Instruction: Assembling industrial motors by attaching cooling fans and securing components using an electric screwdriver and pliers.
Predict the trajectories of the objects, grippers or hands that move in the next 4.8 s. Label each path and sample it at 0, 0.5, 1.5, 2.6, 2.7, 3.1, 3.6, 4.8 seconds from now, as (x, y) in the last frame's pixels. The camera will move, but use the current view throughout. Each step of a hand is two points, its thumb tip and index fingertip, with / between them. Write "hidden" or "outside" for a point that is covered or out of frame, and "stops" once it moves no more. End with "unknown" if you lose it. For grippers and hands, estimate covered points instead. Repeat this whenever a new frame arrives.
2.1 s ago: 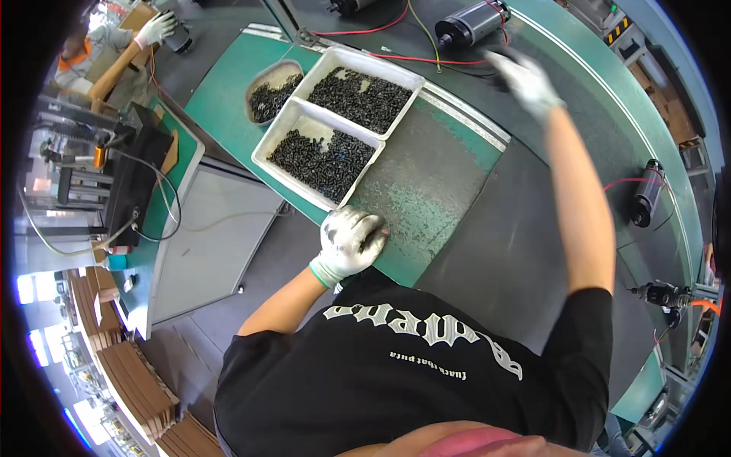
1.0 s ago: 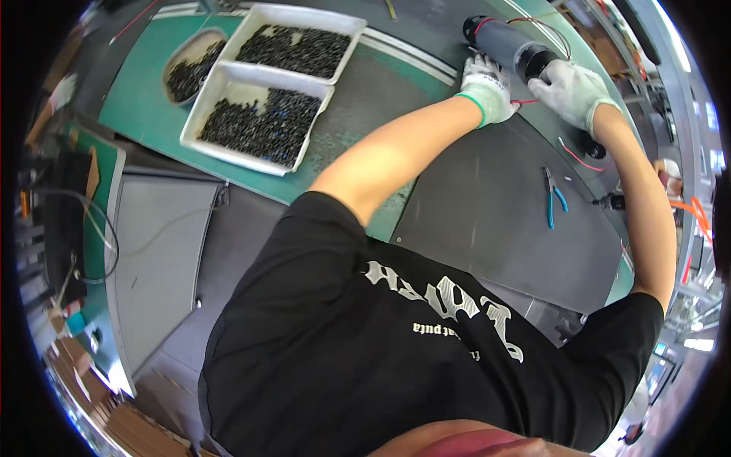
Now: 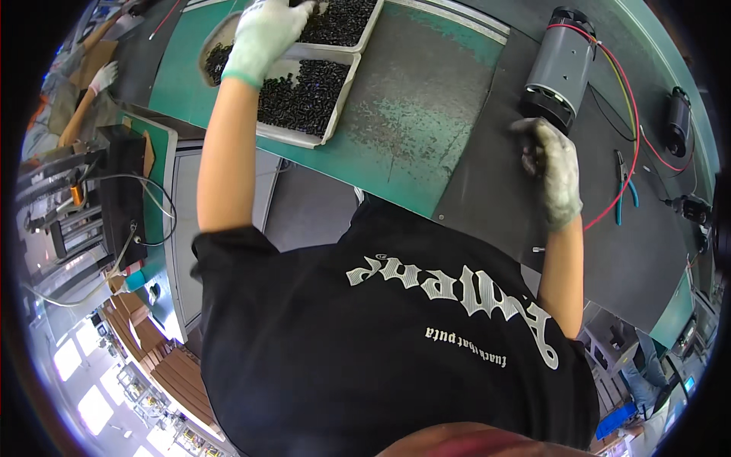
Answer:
gray cylindrical motor with fan and wires: (560, 69) (554, 83) (542, 145) (542, 145) (542, 145) (542, 145) (530, 168) (529, 171)
gray power screwdriver: (691, 209) (691, 209) (691, 209) (626, 260) (621, 260) (613, 253) (610, 245) (595, 215)
left hand: (319, 6)/outside outside (410, 161)/(418, 133) (508, 191)/(528, 200) (511, 195)/(527, 204) (512, 205)/(520, 213) (522, 193)/(523, 208) (521, 188)/(529, 211)
right hand: (534, 126)/(517, 133) (510, 146)/(514, 151) (696, 284)/(703, 267) (677, 315)/(686, 281) (672, 313)/(680, 281) (665, 293)/(671, 273) (660, 281)/(665, 274) (631, 251)/(646, 262)

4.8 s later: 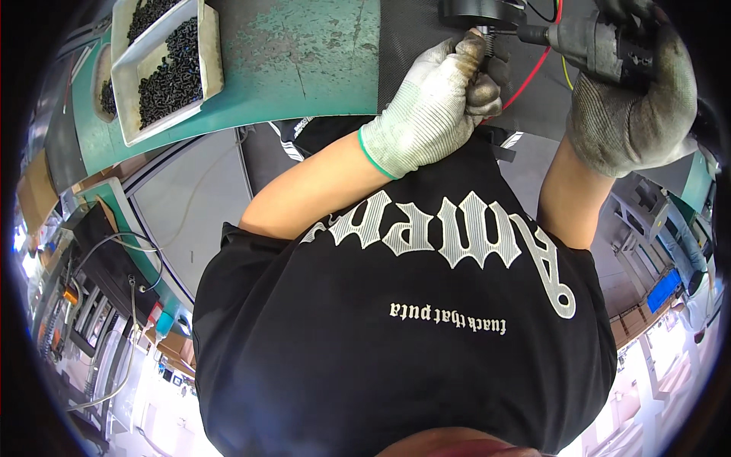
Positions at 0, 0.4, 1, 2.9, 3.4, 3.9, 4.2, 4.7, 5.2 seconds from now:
gray cylindrical motor with fan and wires: (482, 10) outside outside outside (496, 9) (506, 17) (514, 18) (518, 16) outside
gray power screwdriver: (596, 47) (622, 54) (642, 98) hidden hidden (617, 56) (618, 61) (609, 55) (629, 53)
left hand: (478, 30)/(503, 57) (494, 52)/(492, 65) (188, 60)/(183, 62) (493, 51)/(517, 85) (496, 58)/(498, 61) (497, 50)/(510, 55) (512, 55)/(519, 55) stops

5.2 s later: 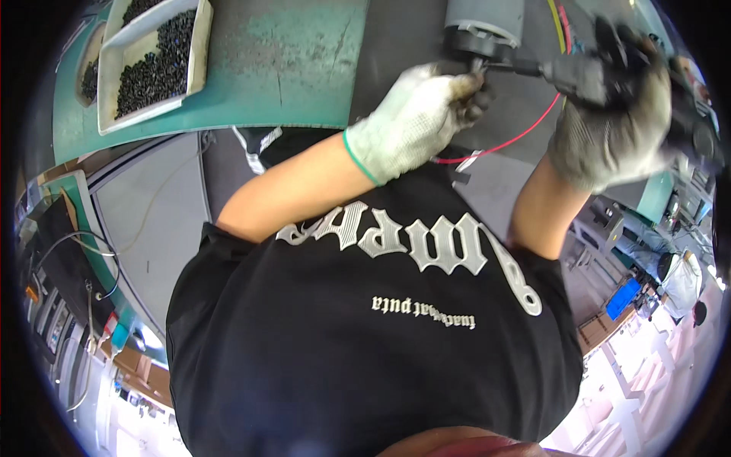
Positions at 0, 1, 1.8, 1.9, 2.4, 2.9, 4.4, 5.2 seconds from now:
gray cylindrical motor with fan and wires: (484, 23) outside outside outside outside outside outside (441, 24)
blue-handled pliers: (592, 60) (604, 70) (592, 62) (590, 62) (590, 63) (610, 70) (560, 31) (530, 25)
gray power screwdriver: (588, 78) (666, 82) stops
right hand: (650, 79)/(641, 57) (599, 58)/(607, 63) (586, 57)/(594, 59) (584, 58)/(593, 60) (583, 60)/(594, 60) (596, 63)/(615, 50) (575, 52)/outside (531, 39)/(532, 20)

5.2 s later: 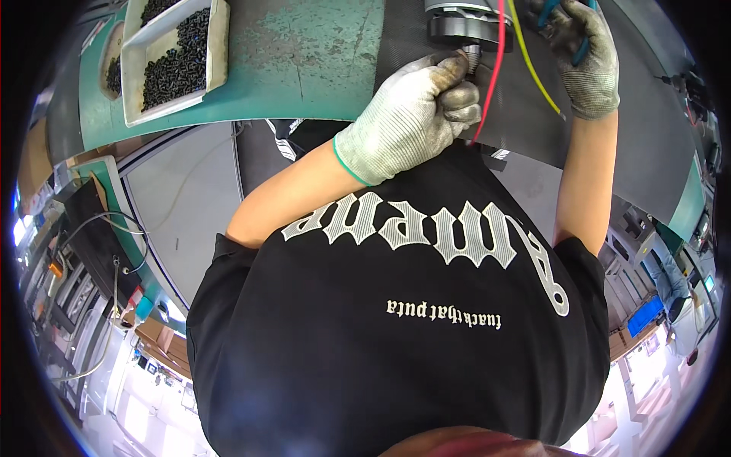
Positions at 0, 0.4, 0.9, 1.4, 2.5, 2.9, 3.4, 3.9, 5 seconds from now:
gray cylindrical motor with fan and wires: (468, 17) (487, 2) outside (693, 104) (676, 68) hidden hidden hidden hidden
blue-handled pliers: (564, 21) (590, 13) (641, 32) (707, 154) (635, 85) stops
left hand: (463, 57)/(471, 71) outside unknown
right hand: (565, 35)/(566, 15) (578, 28)/(574, 9) (636, 40)/outside unknown

